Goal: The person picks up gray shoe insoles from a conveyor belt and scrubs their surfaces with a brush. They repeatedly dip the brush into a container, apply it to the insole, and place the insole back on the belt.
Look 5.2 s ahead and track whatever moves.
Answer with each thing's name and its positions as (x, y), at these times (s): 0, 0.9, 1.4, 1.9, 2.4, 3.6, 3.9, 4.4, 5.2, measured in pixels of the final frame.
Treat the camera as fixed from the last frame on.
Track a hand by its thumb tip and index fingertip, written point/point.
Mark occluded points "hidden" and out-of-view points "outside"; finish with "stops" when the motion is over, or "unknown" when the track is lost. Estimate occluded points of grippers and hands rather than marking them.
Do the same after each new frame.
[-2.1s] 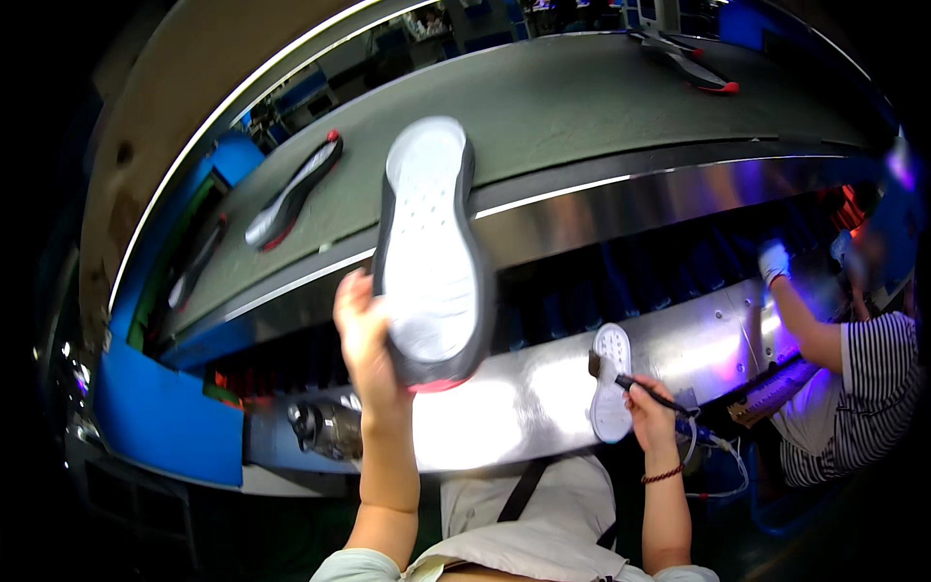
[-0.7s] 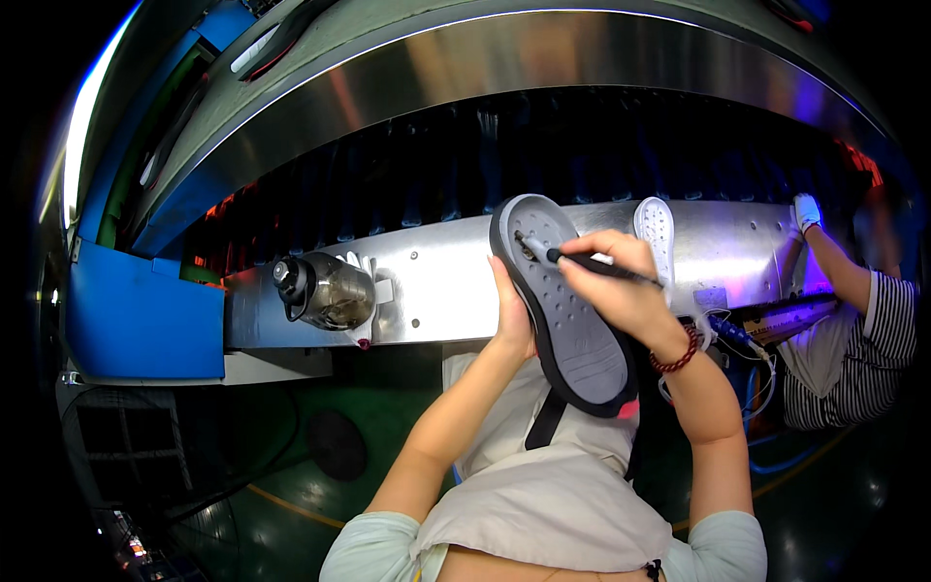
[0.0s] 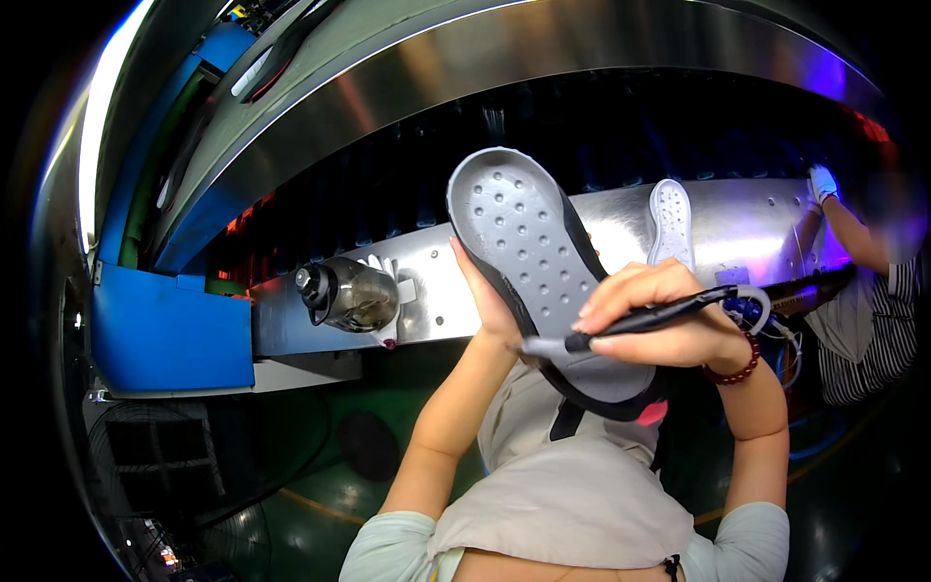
gray shoe sole with black rim and red heel tab: (550, 284) (498, 234) (508, 207) (539, 175) (552, 193) (584, 301) (575, 301) (522, 270) (533, 278)
black-handled brush with hose: (618, 324) (656, 344) (654, 305) (612, 315) (622, 306) (666, 315) (679, 296) (691, 349) (611, 376)
left hand: (451, 240)/(529, 207) (376, 215)/(445, 160) (381, 185)/(466, 135) (444, 245)/(512, 202) (452, 220)/(511, 184) (546, 245)/(582, 256) (517, 253)/(555, 253) (432, 224)/(482, 227) (464, 236)/(560, 226)
right hand: (605, 330)/(593, 308) (645, 361)/(637, 344) (667, 314)/(656, 294) (620, 333)/(613, 311) (630, 336)/(621, 313) (656, 344)/(643, 329) (673, 323)/(660, 308) (689, 359)/(680, 337) (594, 367)/(583, 348)

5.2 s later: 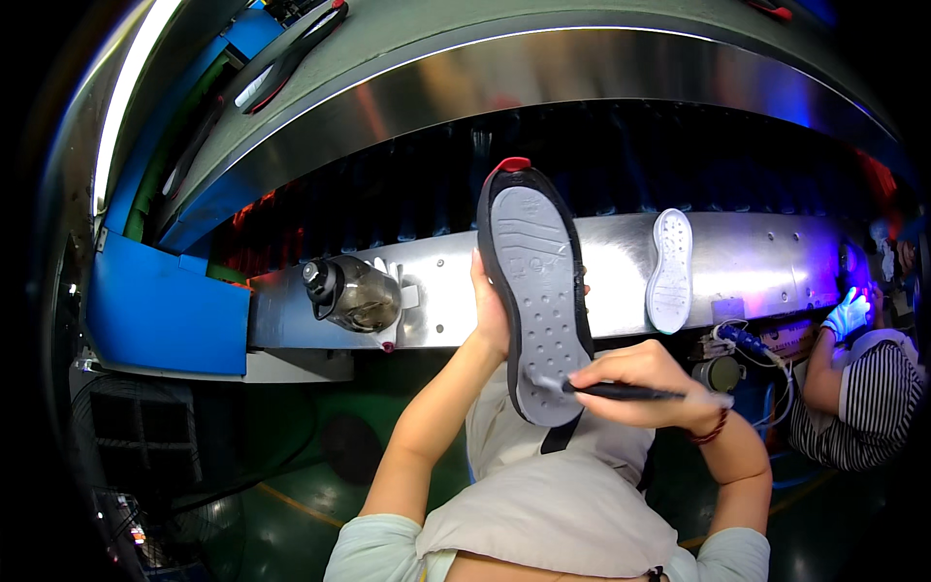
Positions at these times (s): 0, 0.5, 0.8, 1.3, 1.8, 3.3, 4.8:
gray shoe sole with black rim and red heel tab: (535, 291) (559, 294) (537, 264) (485, 234) (487, 228) (595, 301) hidden
black-handled brush with hose: (604, 388) (623, 280) (626, 304) (631, 374) (623, 333) (625, 385) (671, 337)
left hand: (472, 245)/(565, 244) (474, 250)/(563, 236) (447, 236)/(561, 204) (386, 228)/(504, 153) (381, 224)/(495, 142) (549, 287)/(580, 301) unknown
right hand: (588, 378)/(579, 360) (614, 309)/(602, 288) (616, 336)/(604, 313) (621, 385)/(615, 366) (612, 353)/(607, 328) (625, 398)/(611, 394) (669, 369)/(659, 362)

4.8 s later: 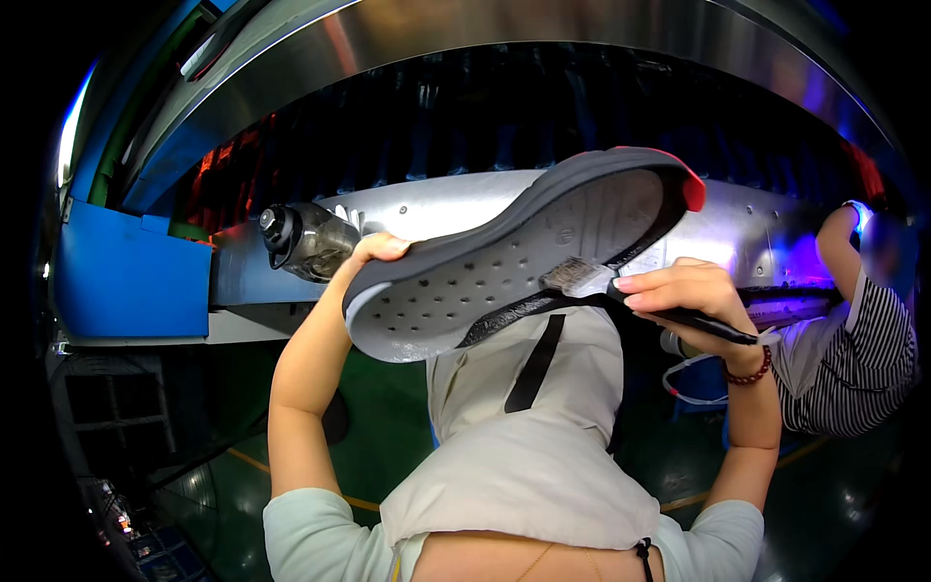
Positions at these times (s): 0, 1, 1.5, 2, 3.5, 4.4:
gray shoe sole with black rim and red heel tab: hidden hidden (554, 220) (540, 223) (511, 205) (525, 194)
black-handled brush with hose: (647, 298) (587, 296) (591, 260) (637, 192) (614, 259) (693, 253)
right hand: (643, 332)/(633, 324) (587, 305)/(570, 281) (597, 263)/(590, 250) (620, 199)/(628, 178) (668, 250)/(631, 253) (725, 272)/(703, 253)

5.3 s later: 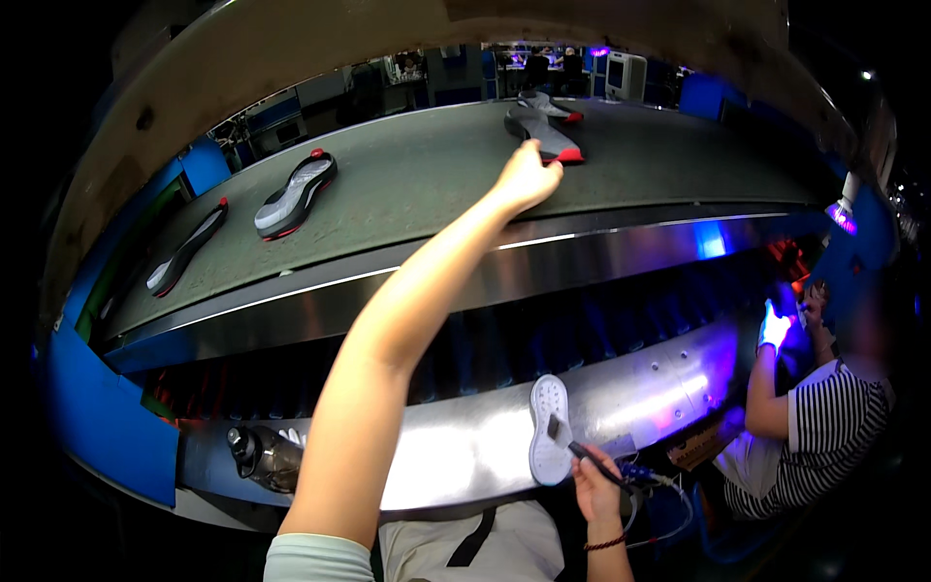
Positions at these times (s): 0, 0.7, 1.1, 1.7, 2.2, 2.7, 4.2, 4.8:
gray shoe sole with black rim and red heel tab: (543, 134) (524, 189) (498, 252) (402, 463) (437, 478) (457, 481) (380, 443) (374, 418)
black-handled brush with hose: (588, 457) (592, 466) (601, 442) (588, 446) (480, 440) (478, 422) (481, 524) (502, 519)
left hand: (556, 165)/(531, 140) (491, 160)/(475, 165) (450, 300)/(461, 272) (350, 466)/(402, 442) (368, 437)/(435, 422) (388, 441)/(461, 425) (296, 436)/(366, 378) (279, 409)/(340, 359)
right hand: (584, 463)/(589, 448) (593, 469)/(597, 458) (600, 446)/(604, 434) (595, 447)/(593, 434) (484, 442)/(480, 430) (468, 425)/(466, 414) (473, 528)/(463, 515) (501, 530)/(490, 517)

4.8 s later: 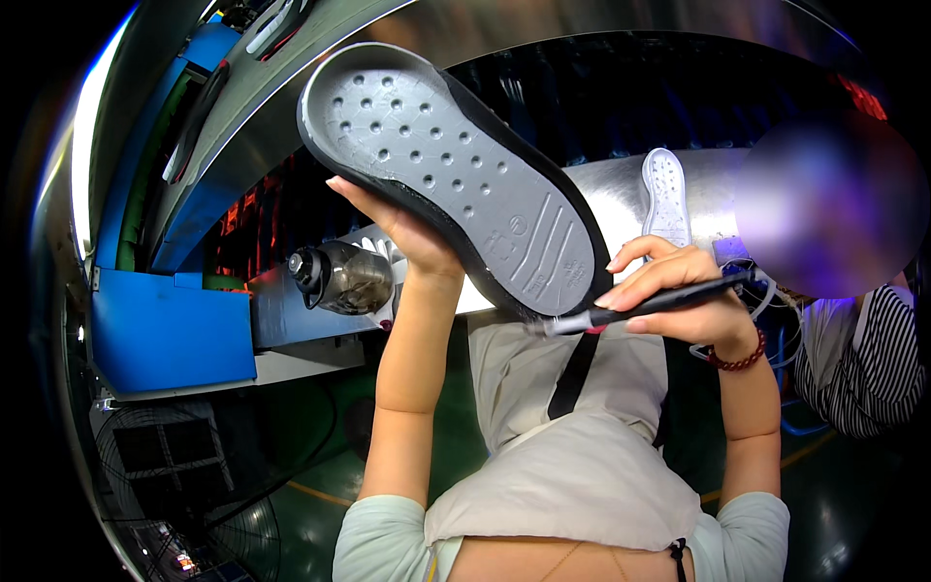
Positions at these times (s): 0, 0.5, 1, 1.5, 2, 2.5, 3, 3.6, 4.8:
gray shoe sole with black rim and red heel tab: (458, 182) (519, 131) (503, 145) (536, 137) (570, 226) (570, 256) (556, 248) (526, 260) (545, 237)
black-handled brush with hose: (633, 306) (600, 278) (598, 285) (599, 278) (618, 296) (650, 286) (693, 295) (596, 247) (593, 280)
left hand: (332, 192)/(408, 120) (413, 243)/(491, 174) (421, 211)/(486, 160) (423, 195)/(483, 153) (507, 184)/(560, 186) (520, 216)/(557, 225) (478, 229)/(522, 224) (465, 225)/(545, 212) (456, 204)/(539, 175)
right hand: (630, 322)/(620, 301) (611, 293)/(603, 267) (600, 305)/(592, 282) (600, 295)/(588, 272) (614, 318)/(599, 301) (642, 312)/(631, 299) (677, 307)/(664, 294) (601, 266)/(592, 238) (570, 285)/(559, 265)

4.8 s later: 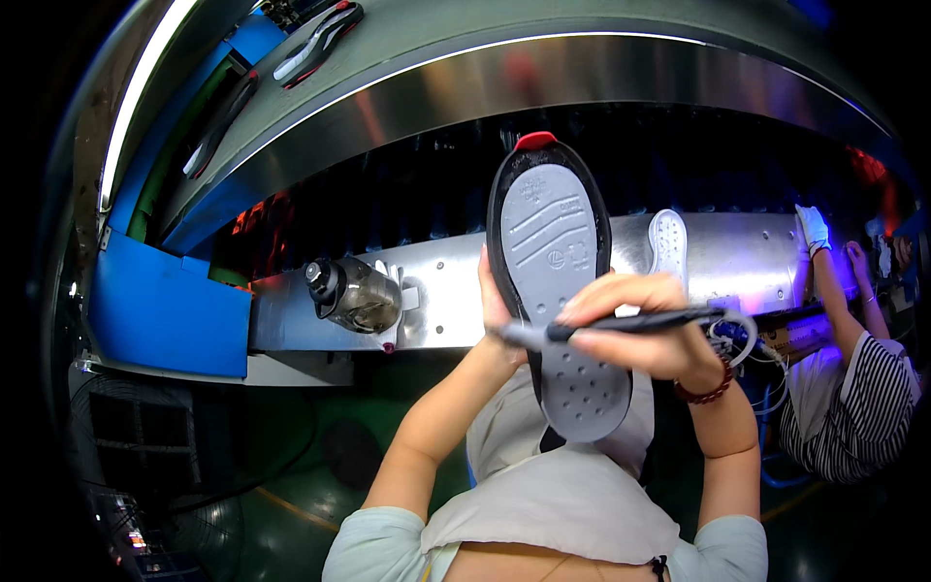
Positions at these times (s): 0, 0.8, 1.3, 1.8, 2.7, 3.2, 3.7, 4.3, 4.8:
gray shoe sole with black rim and red heel tab: (559, 284) (500, 232) (485, 219) (529, 192) (595, 311) (576, 316) (567, 296) (552, 292) (547, 299)
black-handled brush with hose: (604, 326) (614, 340) (626, 336) (622, 319) (661, 372) (656, 357) (685, 304) (698, 304) (723, 314)
left hand: (482, 244)/(559, 226) (405, 219)/(495, 165) (386, 211)/(472, 151) (440, 262)/(523, 216) (560, 280)/(576, 307) (528, 284)/(542, 306) (473, 277)/(497, 284) (439, 288)/(471, 283) (431, 290)/(464, 285)
right hand: (583, 329)/(575, 311) (613, 353)/(607, 332) (625, 352)/(622, 335) (635, 335)/(631, 309) (644, 391)/(630, 382) (650, 373)/(638, 366) (678, 332)/(673, 317) (691, 320)/(685, 311) (711, 333)/(703, 325)

